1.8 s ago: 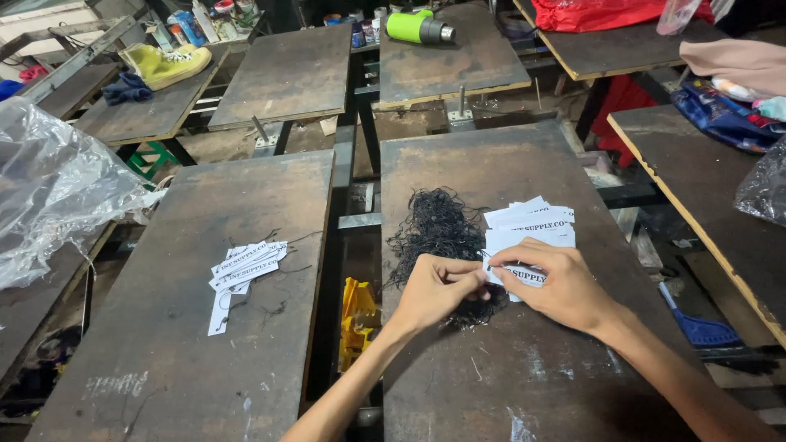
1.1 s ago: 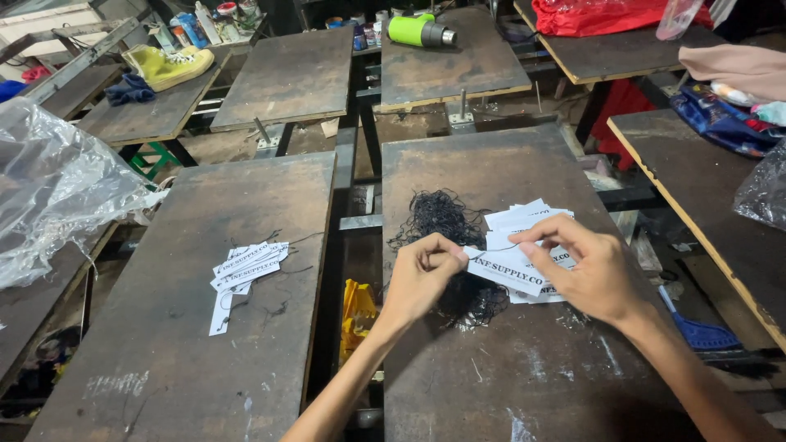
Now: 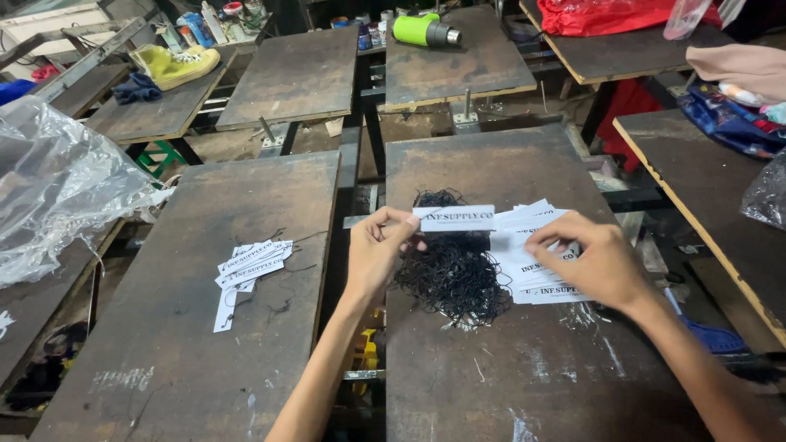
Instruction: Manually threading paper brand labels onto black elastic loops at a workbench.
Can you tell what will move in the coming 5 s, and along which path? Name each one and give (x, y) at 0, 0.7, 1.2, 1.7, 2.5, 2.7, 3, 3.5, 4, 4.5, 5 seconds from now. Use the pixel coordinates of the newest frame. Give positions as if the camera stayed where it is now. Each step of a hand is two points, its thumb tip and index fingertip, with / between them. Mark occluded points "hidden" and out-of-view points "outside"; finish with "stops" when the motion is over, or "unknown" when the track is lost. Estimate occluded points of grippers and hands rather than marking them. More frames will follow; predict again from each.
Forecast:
white paper brand label: (454, 219) (277, 226) (249, 255) stops
black elastic loop: (440, 221) (265, 229) hidden hidden hidden hidden hidden hidden hidden hidden hidden
black elastic loop: hidden hidden hidden (469, 308) (477, 264) (488, 272) (500, 270) (550, 243) (500, 272) (472, 264) (467, 267)
left hand: (417, 219)/(420, 223) (244, 221)/(253, 220) (208, 253)/(191, 257) (348, 220)/(349, 217) (453, 247)/(467, 241) (479, 270)/(491, 257) (486, 290)/(491, 279) (448, 278)/(453, 263) (499, 279)/(509, 268) (473, 258)/(475, 251) (469, 259)/(466, 254)
right hand: (532, 254)/(528, 247) (520, 269)/(519, 253) (526, 260)/(521, 255) (473, 308)/(470, 308) (477, 289)/(472, 287) (494, 272)/(489, 267) (516, 251)/(508, 252) (572, 222)/(562, 221) (503, 277)/(498, 272) (536, 270)/(529, 260) (532, 268)/(531, 265)

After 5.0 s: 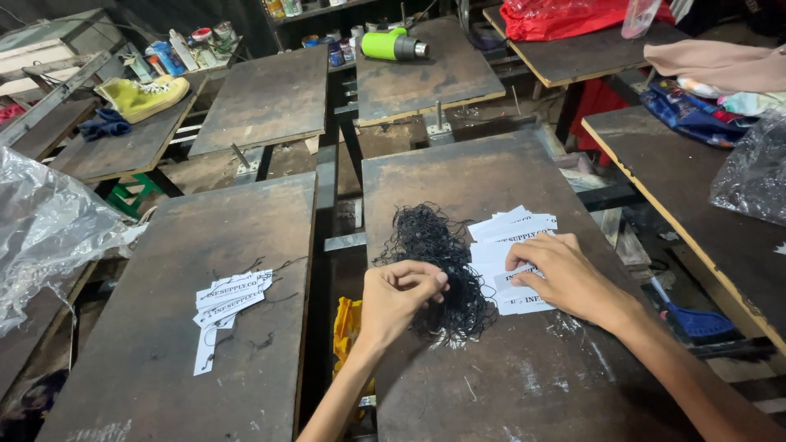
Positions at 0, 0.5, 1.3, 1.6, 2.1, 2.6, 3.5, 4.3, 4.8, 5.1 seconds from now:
white paper brand label: (516, 277) (503, 280) (494, 289) (495, 287) (491, 291) (494, 296) (473, 277) (454, 268) (451, 265) (446, 257)
black elastic loop: (445, 285) (450, 286) (457, 293) (458, 294) (462, 292) (465, 294) (479, 256) (481, 241) (481, 238) (465, 252)
left hand: (446, 278)/(443, 272) (449, 282)/(450, 274) (460, 296)/(468, 287) (459, 296)/(470, 288) (465, 298)/(470, 291) (472, 303)/(475, 295) (436, 281)/(442, 279) (421, 267)/(424, 276) (419, 265)/(421, 272) (416, 267)/(420, 263)
right hand: (511, 279)/(510, 276) (492, 285)/(484, 271) (483, 292)/(475, 278) (485, 288)/(474, 276) (481, 286)/(471, 283) (476, 297)/(473, 299) (521, 239)/(524, 240) (546, 217)/(549, 219) (550, 215)/(550, 215) (514, 258)/(513, 258)

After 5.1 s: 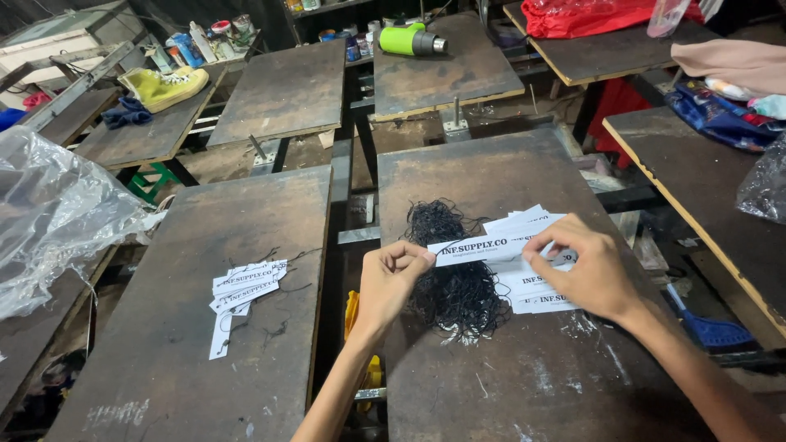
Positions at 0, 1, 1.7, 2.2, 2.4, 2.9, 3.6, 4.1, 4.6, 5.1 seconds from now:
white paper brand label: (468, 250) (340, 246) (242, 284) (246, 282) (242, 276) stops
black elastic loop: (481, 248) (340, 225) (251, 271) hidden hidden hidden hidden hidden hidden hidden
left hand: (432, 261)/(436, 258) (320, 225)/(327, 225) (221, 271)/(218, 288) (213, 272)/(210, 278) (263, 236)/(261, 237) (373, 242)/(375, 241) (439, 295)/(437, 290) (448, 288)/(452, 281) (465, 302)/(470, 297) (463, 290)/(469, 285)
right hand: (531, 256)/(530, 256) (520, 260)/(515, 258) (525, 256)/(520, 253) (519, 263)/(512, 261) (510, 276)/(502, 276) (497, 295)/(492, 297) (497, 295)/(492, 297) (495, 292)/(489, 294) (481, 313)/(474, 307) (476, 314)/(470, 279)

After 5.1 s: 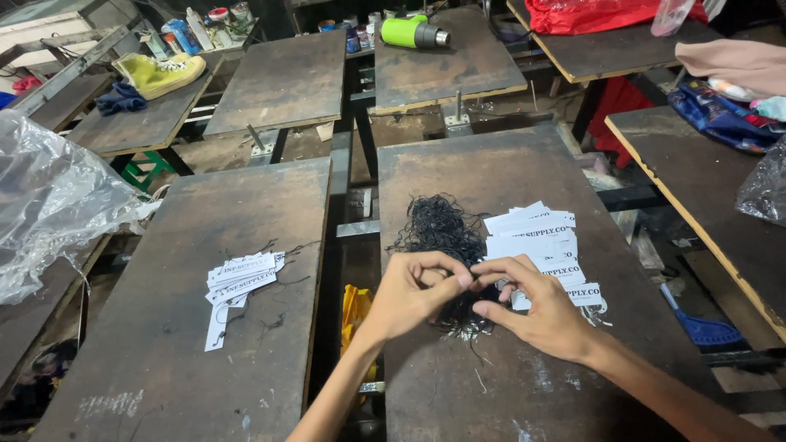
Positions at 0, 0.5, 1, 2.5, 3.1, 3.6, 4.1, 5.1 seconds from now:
white paper brand label: hidden hidden (529, 266) (534, 270) (538, 263) (514, 298) (515, 295) (510, 287)
black elastic loop: (473, 282) (478, 285) (452, 262) (463, 279) (464, 281) (477, 294) (479, 293) (484, 278)
left hand: (465, 285)/(472, 280) (466, 291)/(470, 286) (446, 258)/(439, 244) (460, 276)/(463, 265) (462, 278)/(465, 268) (479, 302)/(489, 292) (480, 297)/(488, 286) (484, 287)/(485, 284)
right hand: (478, 309)/(472, 275) (496, 292)/(486, 283) (480, 352)/(478, 354) (534, 277)/(530, 269) (539, 268)/(537, 265) (497, 298)/(499, 286) (497, 294)/(498, 284) (499, 282)/(494, 283)

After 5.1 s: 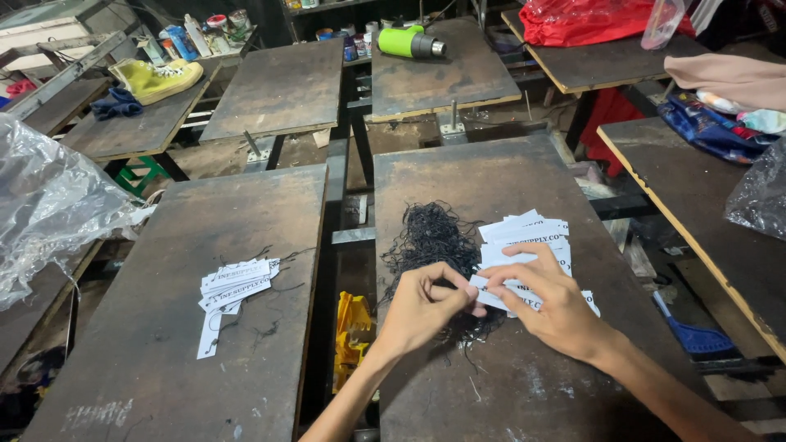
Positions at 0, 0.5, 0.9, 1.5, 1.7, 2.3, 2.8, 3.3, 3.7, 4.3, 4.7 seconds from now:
white paper brand label: (505, 295) (474, 270) (442, 246) (250, 224) (224, 258) (229, 270) stops
black elastic loop: (479, 285) (490, 246) (474, 231) (242, 226) (224, 263) (237, 274) hidden hidden hidden hidden hidden
black elastic loop: hidden hidden hidden hidden hidden hidden hidden hidden (473, 357) (472, 360) (489, 298)
left hand: (479, 294)/(480, 291) (435, 267)/(436, 266) (407, 246)/(407, 246) (227, 227)/(224, 221) (197, 260)/(198, 257) (190, 261)/(183, 270) (339, 232)/(339, 234) (433, 269)/(436, 268) (433, 268)/(436, 268) (444, 267)/(446, 276) (492, 311)/(497, 292)
right hand: (494, 290)/(489, 291) (546, 235)/(547, 233) (545, 233)/(545, 231) (537, 241)/(537, 228) (540, 242)/(536, 230) (540, 253)/(536, 242) (526, 269)/(517, 265) (499, 300)/(497, 297) (482, 329)/(479, 331) (472, 356)/(478, 367) (487, 299)/(486, 299)

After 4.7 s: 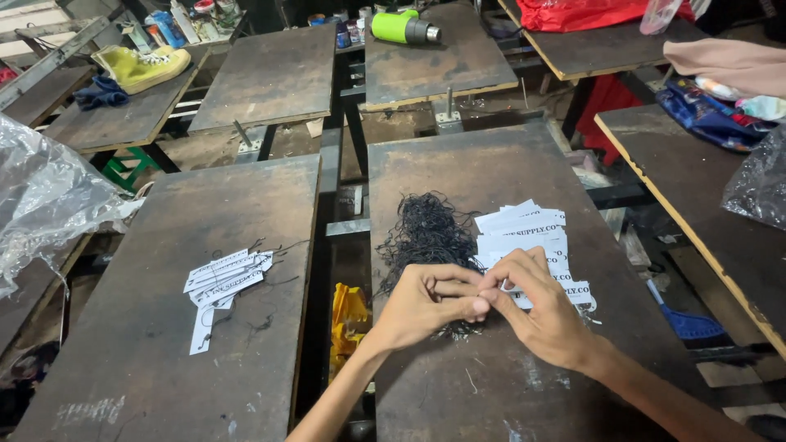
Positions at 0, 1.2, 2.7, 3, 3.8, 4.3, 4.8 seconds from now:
white paper brand label: (528, 259) (518, 268) (507, 288) (505, 292) (490, 272) (449, 240) (306, 213)
black elastic loop: (484, 292) (431, 257) (473, 285) (477, 285) (485, 258) (484, 227) (299, 214)
left hand: (487, 307)/(492, 286) (427, 252)/(430, 249) (470, 292)/(477, 281) (472, 293)/(481, 285) (447, 270)/(450, 269) (410, 242)/(410, 251) (274, 216)/(278, 214)
right hand: (483, 294)/(481, 294) (522, 291)/(521, 275) (490, 291)/(478, 275) (487, 285)/(475, 281) (522, 255)/(520, 256) (563, 217)/(566, 210) (513, 248)/(512, 242)

